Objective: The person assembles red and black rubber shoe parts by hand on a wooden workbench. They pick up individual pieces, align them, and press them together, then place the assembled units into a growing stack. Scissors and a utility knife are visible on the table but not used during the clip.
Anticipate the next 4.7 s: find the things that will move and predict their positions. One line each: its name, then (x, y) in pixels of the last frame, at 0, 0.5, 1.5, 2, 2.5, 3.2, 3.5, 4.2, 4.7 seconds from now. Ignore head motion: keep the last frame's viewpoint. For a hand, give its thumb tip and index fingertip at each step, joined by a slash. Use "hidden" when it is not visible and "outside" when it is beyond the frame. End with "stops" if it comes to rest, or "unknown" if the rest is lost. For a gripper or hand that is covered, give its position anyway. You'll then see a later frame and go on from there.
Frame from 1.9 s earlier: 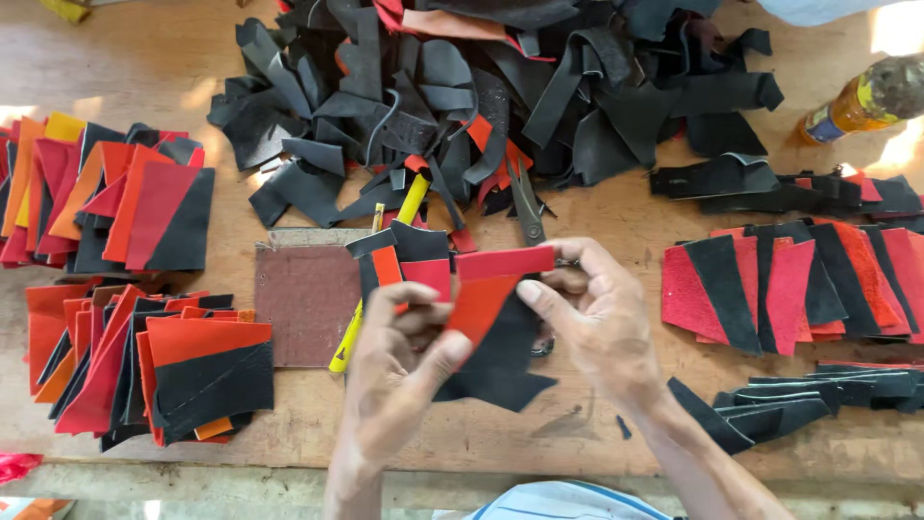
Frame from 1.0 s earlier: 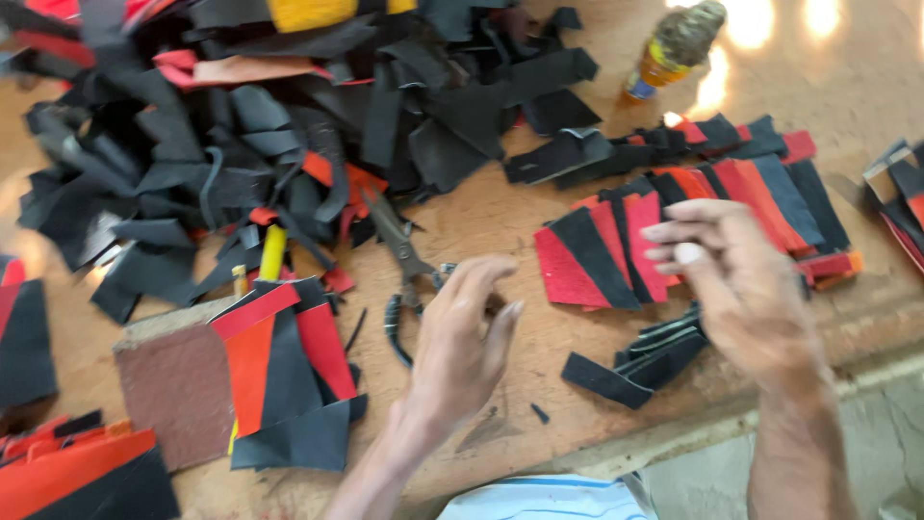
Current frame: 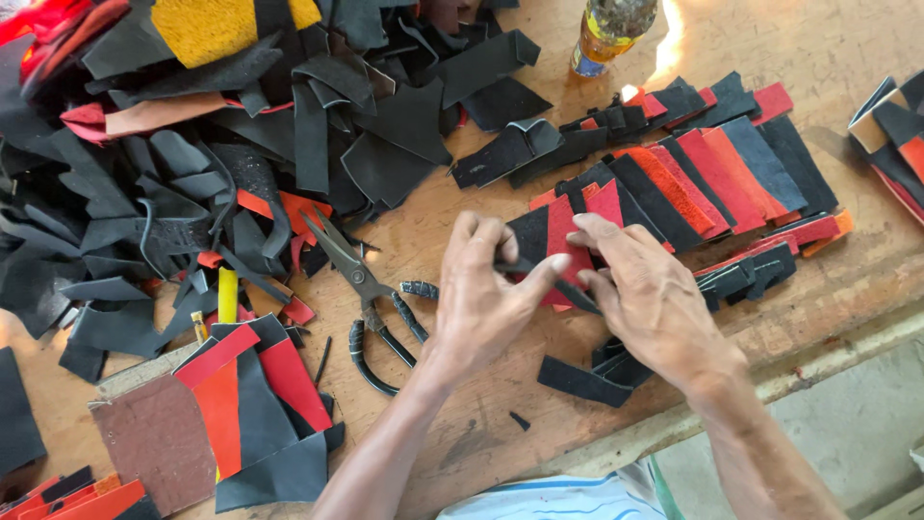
black and red tapered panel: (546, 277) (463, 309) (563, 290) (541, 290) (575, 245) (569, 161) (559, 162) (563, 164) (532, 305)
short black piece with white edge: (491, 157) (491, 157) (491, 157) (491, 157) (491, 157) (501, 147) (484, 160) (423, 254) (431, 284)
left hand: (554, 268)/(507, 263) (439, 288)/(425, 260) (522, 291)/(497, 271) (504, 288)/(477, 265) (488, 192)/(477, 159) (505, 168)/(487, 153) (486, 173)/(481, 161) (428, 246)/(427, 214) (437, 267)/(445, 240)
right hand: (590, 276)/(581, 219) (572, 280)/(566, 220) (579, 287)/(574, 241) (565, 281)/(559, 248) (599, 225)/(584, 209) (601, 123)/(558, 114) (591, 120)/(559, 113) (595, 133)/(571, 123) (524, 287)/(504, 258)

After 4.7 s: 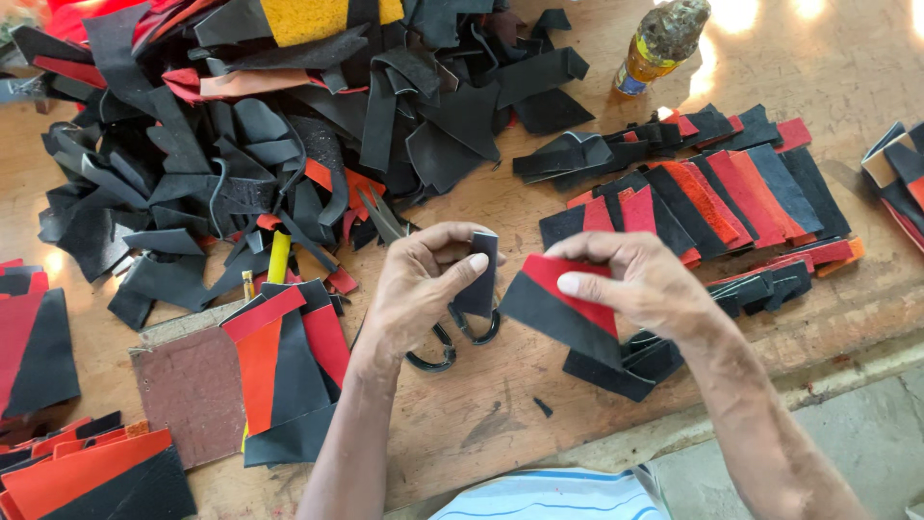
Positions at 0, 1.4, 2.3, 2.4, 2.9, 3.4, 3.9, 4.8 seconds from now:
black and red tapered panel: (564, 306) (533, 329) (573, 335) (574, 333) (512, 337) (486, 337) (484, 341) (480, 332)
short black piece with white edge: (476, 274) (507, 272) (590, 256) (590, 255) (541, 252) (544, 244) (517, 271) (498, 269)
left hand: (486, 258)/(493, 236) (512, 300)/(502, 242) (561, 317)/(567, 280) (562, 315)/(570, 280) (508, 303)/(526, 278) (489, 314)/(507, 292) (484, 310)/(502, 294) (475, 302)/(491, 293)
right hand: (563, 285)/(544, 259) (527, 277)/(524, 254) (600, 272)/(595, 245) (602, 268)/(598, 247) (559, 252)/(555, 245) (569, 245)/(554, 238) (538, 274)/(525, 265) (525, 281)/(502, 260)

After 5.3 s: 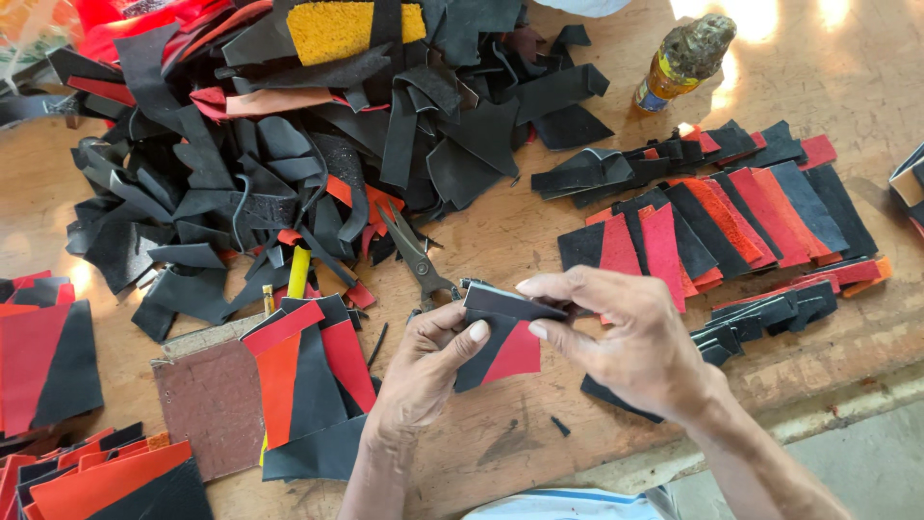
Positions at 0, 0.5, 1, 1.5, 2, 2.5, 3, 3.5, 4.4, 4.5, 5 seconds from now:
black and red tapered panel: (500, 348) (500, 357) (498, 355) (517, 324) (523, 323) (531, 337) (548, 356) (551, 344) stops
short black piece with white edge: (513, 305) (512, 286) (509, 283) (478, 270) (477, 276) (474, 297) (484, 312) (480, 313) (481, 314) (481, 314) (481, 321)
left hand: (485, 328)/(502, 319) (479, 317)/(505, 310) (480, 316)/(503, 305) (478, 316)/(484, 283) (429, 285)/(467, 274) (406, 267)/(471, 280) (493, 301)/(498, 277) (495, 299)/(500, 281) (497, 302)/(503, 283) (497, 302)/(503, 283) (497, 311)/(504, 285)
right hand: (537, 330)/(529, 287) (541, 287)/(527, 278) (535, 277)/(518, 272) (522, 304)/(514, 250) (527, 298)/(517, 266) (528, 311)/(518, 285) (534, 319)/(528, 299) (532, 309)/(522, 285) (527, 304)/(520, 285) (526, 303)/(520, 286) (524, 310)/(518, 292)

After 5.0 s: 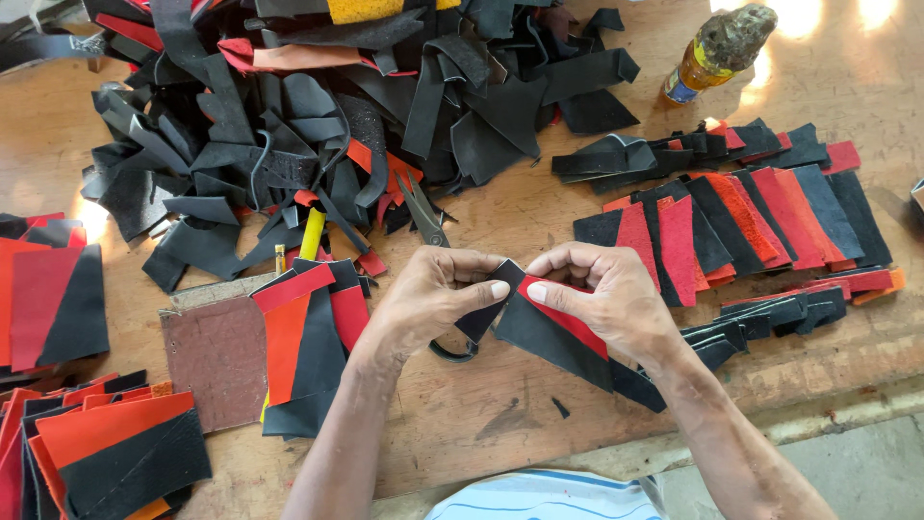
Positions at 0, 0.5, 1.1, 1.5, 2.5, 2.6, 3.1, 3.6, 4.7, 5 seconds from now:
black and red tapered panel: (554, 329) (552, 330) (556, 252) (560, 246) (578, 245) (578, 243) (583, 243) (574, 234) (571, 235) (575, 242)
short black piece with white edge: (489, 300) (489, 300) (468, 268) (483, 265) (495, 276) (495, 277) (497, 276) (490, 267) stops
left hand: (507, 291)/(515, 267) (509, 293)/(515, 265) (474, 256)/(475, 226) (485, 261)/(481, 222) (499, 289)/(501, 251) (499, 287)/(500, 249) (503, 286)/(508, 249) (500, 287)/(506, 251) (497, 280)/(499, 240) (500, 281)/(504, 252)
right hand: (534, 293)/(529, 275) (532, 294)/(530, 269) (659, 249)/(556, 224) (520, 301)/(518, 276) (532, 281)/(533, 270) (531, 280)/(532, 271) (533, 278)/(534, 272) (533, 280)/(531, 261) (524, 277)/(527, 260) (523, 279)/(526, 269)

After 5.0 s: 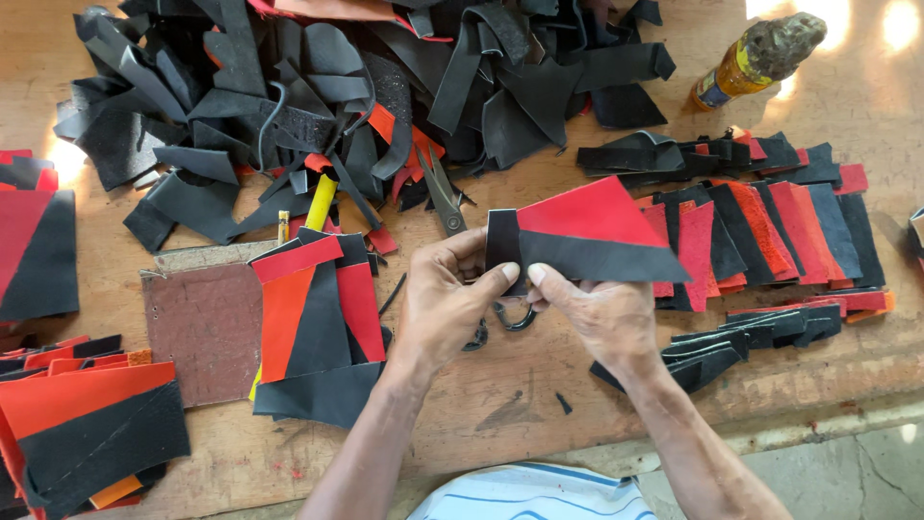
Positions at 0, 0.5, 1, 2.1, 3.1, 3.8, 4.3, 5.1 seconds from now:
black and red tapered panel: (595, 237) (597, 243) (574, 288) (580, 271) (576, 265) stops
short black piece with white edge: (504, 253) (509, 262) (493, 291) (553, 206) stops
narrow black rectangular strip: (611, 377) hidden hidden (617, 383) (612, 389) (712, 382) (580, 335) (575, 334)
left hand: (515, 270)/(521, 241) (518, 267)/(525, 262) (506, 256)/(510, 264) (554, 268)/(544, 225) (541, 270)/(511, 204) (539, 303)/(536, 283) (513, 339)/(523, 280) (551, 294)/(524, 239)
right hand: (537, 270)/(541, 260) (540, 268)/(537, 259) (532, 315)/(539, 278) (634, 411)/(650, 378) (628, 413)/(646, 391) (720, 421)/(747, 408) (580, 402)/(585, 335) (574, 355)/(614, 289)

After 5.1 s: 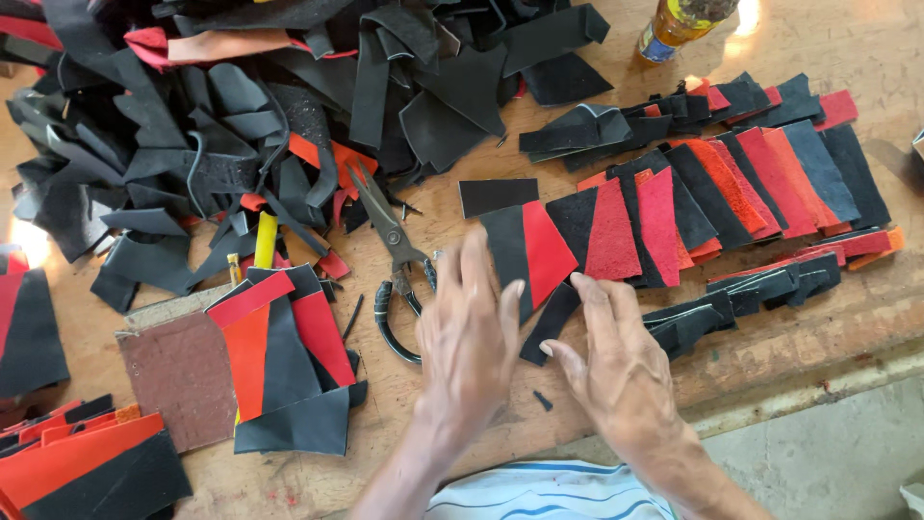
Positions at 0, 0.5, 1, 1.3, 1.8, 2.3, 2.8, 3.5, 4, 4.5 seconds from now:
black and red tapered panel: (528, 256) (528, 256) (514, 258) (462, 303) (439, 298) stops
short black piece with white edge: (498, 195) (504, 195) (474, 189) (440, 238) (403, 244) stops
narrow black rectangular strip: (550, 324) (550, 328) (529, 362) (489, 389) (369, 409) (325, 400) (328, 404) (330, 404) (382, 416) (361, 443)
left hand: (513, 289)/(474, 237) (510, 257)/(474, 173) (478, 207)/(454, 189) (444, 247)/(425, 219) (254, 424)/(245, 414) (294, 430)/(265, 405) (302, 438)/(278, 413) (297, 437)/(282, 417) (296, 383)/(221, 359) (288, 387)/(262, 373)
right hand: (551, 346)/(580, 272) (552, 346)/(573, 289) (558, 346)/(562, 323) (530, 376)/(526, 359) (416, 405)/(412, 379) (368, 400)/(385, 370) (367, 399)/(389, 375) (373, 399)/(391, 366) (419, 420)/(412, 391) (360, 435)/(362, 359)

